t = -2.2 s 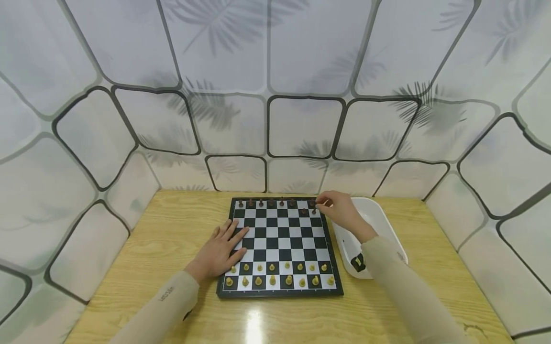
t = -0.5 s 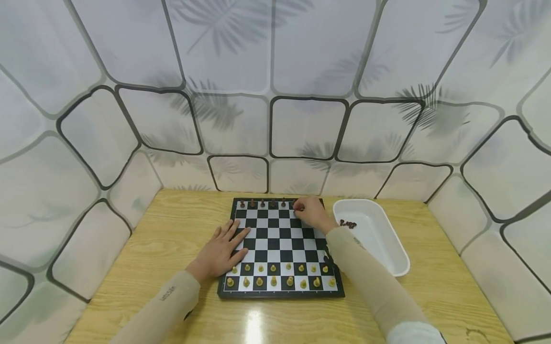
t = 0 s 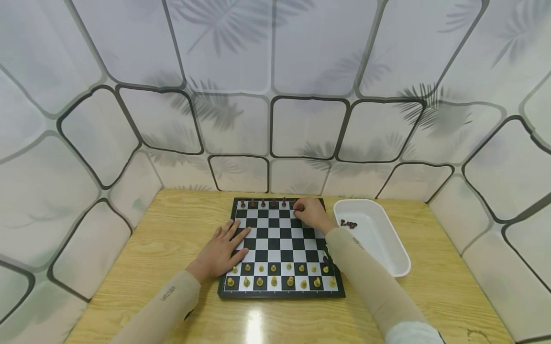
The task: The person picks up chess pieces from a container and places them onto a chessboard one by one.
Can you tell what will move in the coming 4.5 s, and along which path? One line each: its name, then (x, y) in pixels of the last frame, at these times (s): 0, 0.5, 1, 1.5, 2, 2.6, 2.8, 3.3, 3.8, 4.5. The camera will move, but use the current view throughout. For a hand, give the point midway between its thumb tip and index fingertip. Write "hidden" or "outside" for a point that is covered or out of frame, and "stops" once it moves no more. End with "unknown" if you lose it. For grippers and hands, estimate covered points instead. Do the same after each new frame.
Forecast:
right hand: (294, 211) (294, 211) (300, 202) (329, 198) (345, 204) (352, 217) (352, 219) (350, 224) stops

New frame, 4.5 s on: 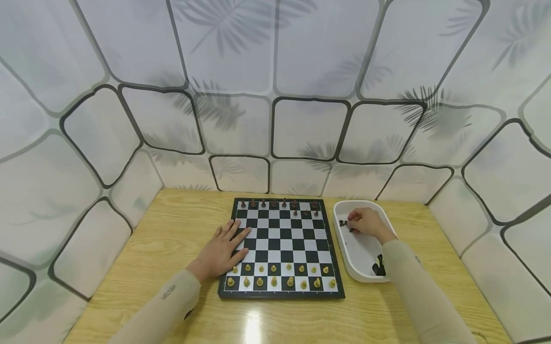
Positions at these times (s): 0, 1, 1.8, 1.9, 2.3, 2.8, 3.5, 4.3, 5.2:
dark brown chess pawn: (347, 223) (345, 200) (322, 195) (317, 195) (304, 197) (293, 202) (286, 208) (285, 212) (285, 213)
right hand: (348, 223) (345, 201) (321, 197) (317, 197) (304, 199) (292, 203) (285, 209) (283, 211) (289, 204)

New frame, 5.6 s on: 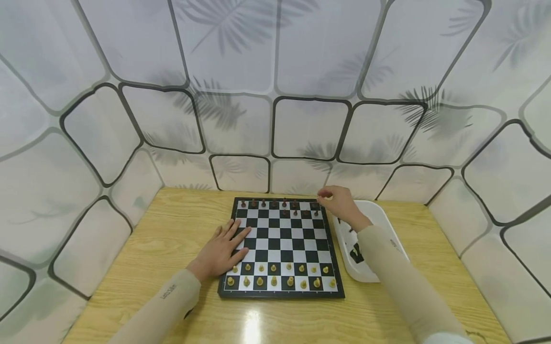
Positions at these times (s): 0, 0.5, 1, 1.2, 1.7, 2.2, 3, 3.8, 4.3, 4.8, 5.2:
dark brown chess pawn: (351, 230) (351, 230) (351, 230) (351, 230) (352, 228) (348, 226) (349, 214) (337, 200) (320, 198) (300, 201) (288, 201)
right hand: (318, 197) (342, 205) (349, 213) (351, 218) (352, 227) (349, 227) (347, 217) (336, 202) (319, 201) (299, 203) (287, 204)

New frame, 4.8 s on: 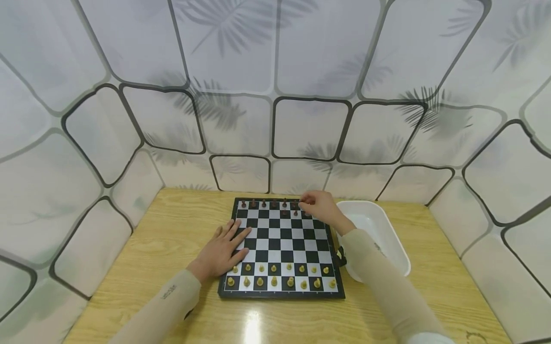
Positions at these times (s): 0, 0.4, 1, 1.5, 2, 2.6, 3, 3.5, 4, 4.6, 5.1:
dark brown chess pawn: (300, 202) (288, 202) (278, 204) (275, 207) (275, 212) stops
right hand: (299, 203) (287, 205) (277, 206) (274, 208) (273, 211) (273, 211) (278, 203) (305, 194) (333, 199) (343, 205) (342, 212)

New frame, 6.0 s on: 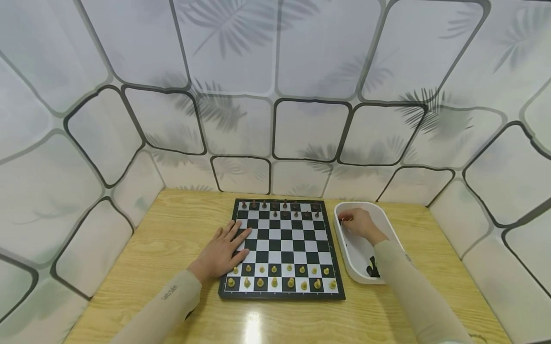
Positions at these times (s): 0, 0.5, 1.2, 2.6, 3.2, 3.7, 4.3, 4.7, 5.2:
dark brown chess pawn: (341, 220) (342, 219) (342, 217) (311, 200) (286, 202) (274, 205) (266, 208) (265, 211) (265, 213)
right hand: (341, 220) (341, 221) (341, 219) (309, 202) (285, 204) (273, 207) (264, 208) stops

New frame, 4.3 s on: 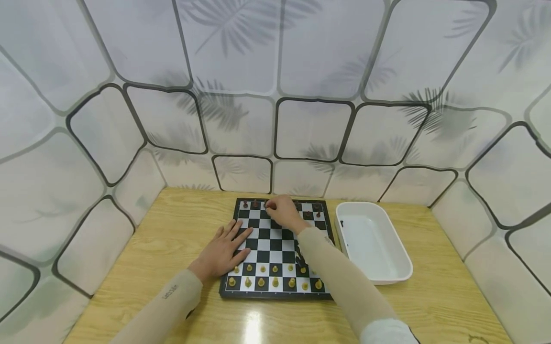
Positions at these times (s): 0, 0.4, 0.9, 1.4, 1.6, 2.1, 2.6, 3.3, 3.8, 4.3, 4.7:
right hand: (265, 208) (264, 209) (264, 211) (264, 211) (264, 211) (265, 209) (284, 198) (328, 200) (343, 205) (344, 215) (343, 221)

